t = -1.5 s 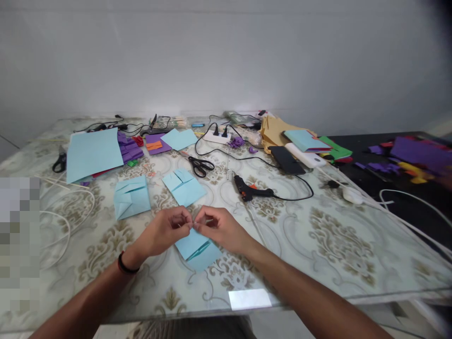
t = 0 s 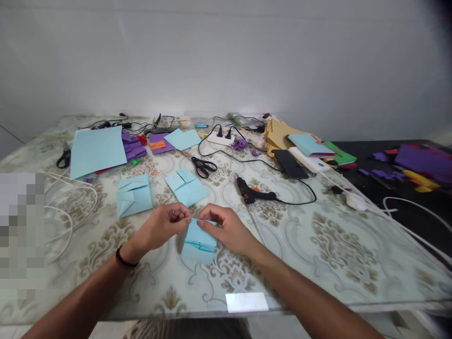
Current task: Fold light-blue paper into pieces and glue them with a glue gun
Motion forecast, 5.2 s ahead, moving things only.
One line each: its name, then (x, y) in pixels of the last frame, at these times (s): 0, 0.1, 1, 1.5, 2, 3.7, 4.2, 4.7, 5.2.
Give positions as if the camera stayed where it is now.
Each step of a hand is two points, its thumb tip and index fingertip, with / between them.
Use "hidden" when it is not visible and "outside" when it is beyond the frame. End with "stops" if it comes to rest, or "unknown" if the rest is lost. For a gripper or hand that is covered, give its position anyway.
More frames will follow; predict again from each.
folded light-blue paper: (199, 242) (196, 242) (191, 251) (197, 238) (201, 225) (192, 216) (203, 218) (194, 214) (196, 211)
left hand: (190, 222)/(190, 224) (190, 220)/(189, 223) (195, 227)/(193, 228) (192, 225)/(190, 227) (196, 218)/(194, 221) (193, 216)/(188, 224) (180, 205)/(191, 198) (187, 207)/(187, 198) (186, 208)/(190, 195)
right hand: (196, 222)/(200, 225) (195, 225)/(201, 228) (194, 228)/(199, 230) (202, 217)/(206, 221) (210, 205)/(213, 210) (196, 221)/(208, 227) (208, 216)/(206, 210) (206, 216)/(199, 211) (204, 220)/(199, 210)

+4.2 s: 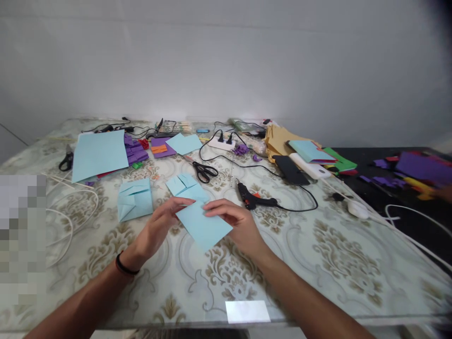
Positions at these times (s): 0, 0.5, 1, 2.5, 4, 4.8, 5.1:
folded light-blue paper: (203, 224) (195, 220) (197, 217) (200, 214) (201, 209) (202, 207) (201, 205)
left hand: (181, 211)/(192, 204) (188, 212)/(188, 203) (186, 214)/(191, 200) (192, 228)/(198, 211) (180, 208)/(178, 203) (182, 210)/(175, 212) (177, 207)/(172, 205)
right hand: (209, 222)/(207, 216) (207, 222)/(200, 217) (205, 226)/(200, 215) (223, 228)/(212, 220) (218, 209)/(214, 216) (219, 209)/(220, 209) (221, 206)/(219, 208)

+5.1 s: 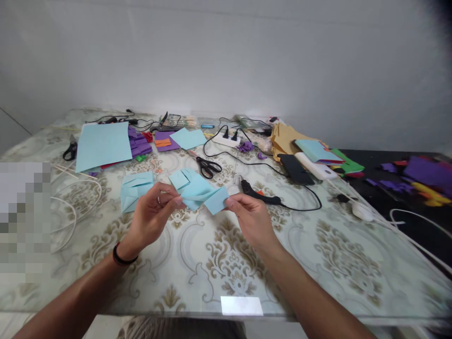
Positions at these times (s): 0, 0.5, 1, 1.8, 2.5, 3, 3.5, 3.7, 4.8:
folded light-blue paper: (205, 199) (205, 198) (204, 199) (196, 215) (195, 216) (192, 209) (196, 210) (196, 209) (207, 217)
left hand: (180, 199)/(176, 197) (184, 203)/(182, 201) (189, 209)/(184, 205) (192, 222)/(194, 217) (195, 224)/(199, 222) (190, 216)/(180, 216) (191, 209)/(186, 210) (190, 204)/(183, 209) (200, 215)/(192, 224)
right hand: (225, 200)/(222, 203) (227, 200)/(224, 201) (222, 204)/(225, 205) (220, 217)/(225, 210) (222, 218)/(225, 218) (217, 215)/(220, 204) (212, 212)/(206, 217) (211, 211)/(206, 218) (203, 224)/(204, 229)

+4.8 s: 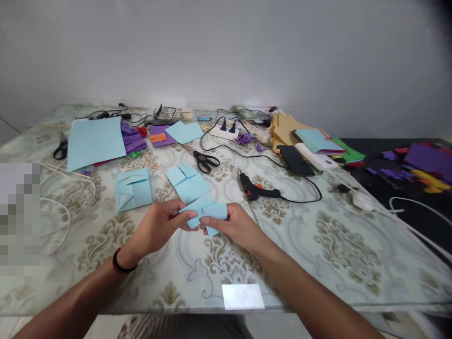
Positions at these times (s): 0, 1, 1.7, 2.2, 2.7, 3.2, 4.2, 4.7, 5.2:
folded light-blue paper: (204, 214) (208, 213) (212, 210) (210, 209) (211, 206) (211, 205) (209, 207) (201, 210) (198, 212)
left hand: (197, 212)/(190, 221) (192, 213)/(196, 207) (192, 211)/(195, 209) (192, 208)/(194, 202) (188, 204)/(192, 195) (190, 205)/(191, 213) (192, 210)/(190, 203) (195, 215)/(191, 221) (194, 218)/(189, 223)
right hand: (200, 222)/(202, 226) (205, 218)/(204, 220) (210, 206)/(212, 214) (211, 206)/(217, 213) (213, 202)/(226, 203) (214, 202)/(226, 200) (209, 207)/(213, 197) (200, 219)/(203, 218) (203, 217)/(206, 221)

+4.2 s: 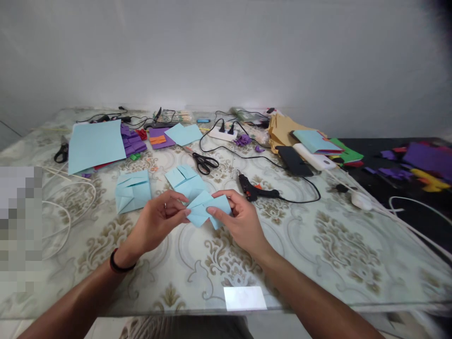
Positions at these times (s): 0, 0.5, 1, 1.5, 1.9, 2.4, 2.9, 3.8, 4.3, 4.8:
folded light-blue paper: (208, 208) (201, 211) (197, 213) (200, 227) (198, 223) (191, 215) (188, 208) (189, 210) (190, 213) (194, 227)
left hand: (191, 211)/(189, 204) (194, 216)/(191, 222) (193, 219)/(188, 224) (192, 225)/(202, 224) (191, 224)/(196, 223) (192, 219)/(190, 228) (192, 213)/(189, 226) (193, 215)/(191, 226) (193, 217)/(190, 226) unknown
right hand: (208, 208)/(212, 198) (199, 220)/(202, 219) (202, 218)/(205, 222) (204, 223)/(198, 223) (209, 222)/(209, 222) (210, 214)/(215, 222) (212, 204)/(212, 213) (209, 209)/(212, 215) (213, 208)/(215, 212) (204, 213)/(209, 218)

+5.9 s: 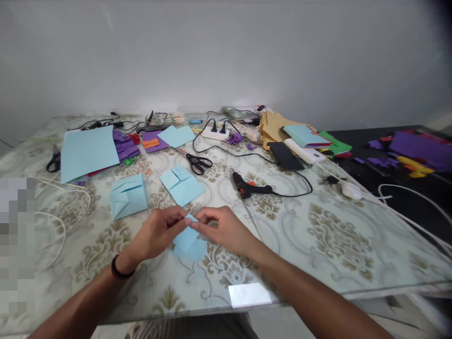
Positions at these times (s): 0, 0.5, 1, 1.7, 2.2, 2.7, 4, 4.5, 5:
folded light-blue paper: (190, 238) (189, 241) (188, 227) (188, 217) (186, 215) (192, 216) (171, 215) (176, 211) (183, 212)
left hand: (192, 219)/(185, 229) (192, 219)/(189, 231) (181, 206)/(180, 214) (184, 220)/(189, 218) (184, 219)/(186, 220) (191, 228)/(197, 224) (180, 212)/(177, 213) (179, 210)/(178, 209) (180, 214)/(185, 210)
right hand: (190, 224)/(198, 231) (189, 223)/(194, 228) (196, 216)/(197, 219) (208, 218)/(204, 222) (209, 215)/(204, 219) (201, 222)/(199, 226) (204, 224)/(204, 225) (202, 219)/(202, 214) (208, 209)/(207, 214)

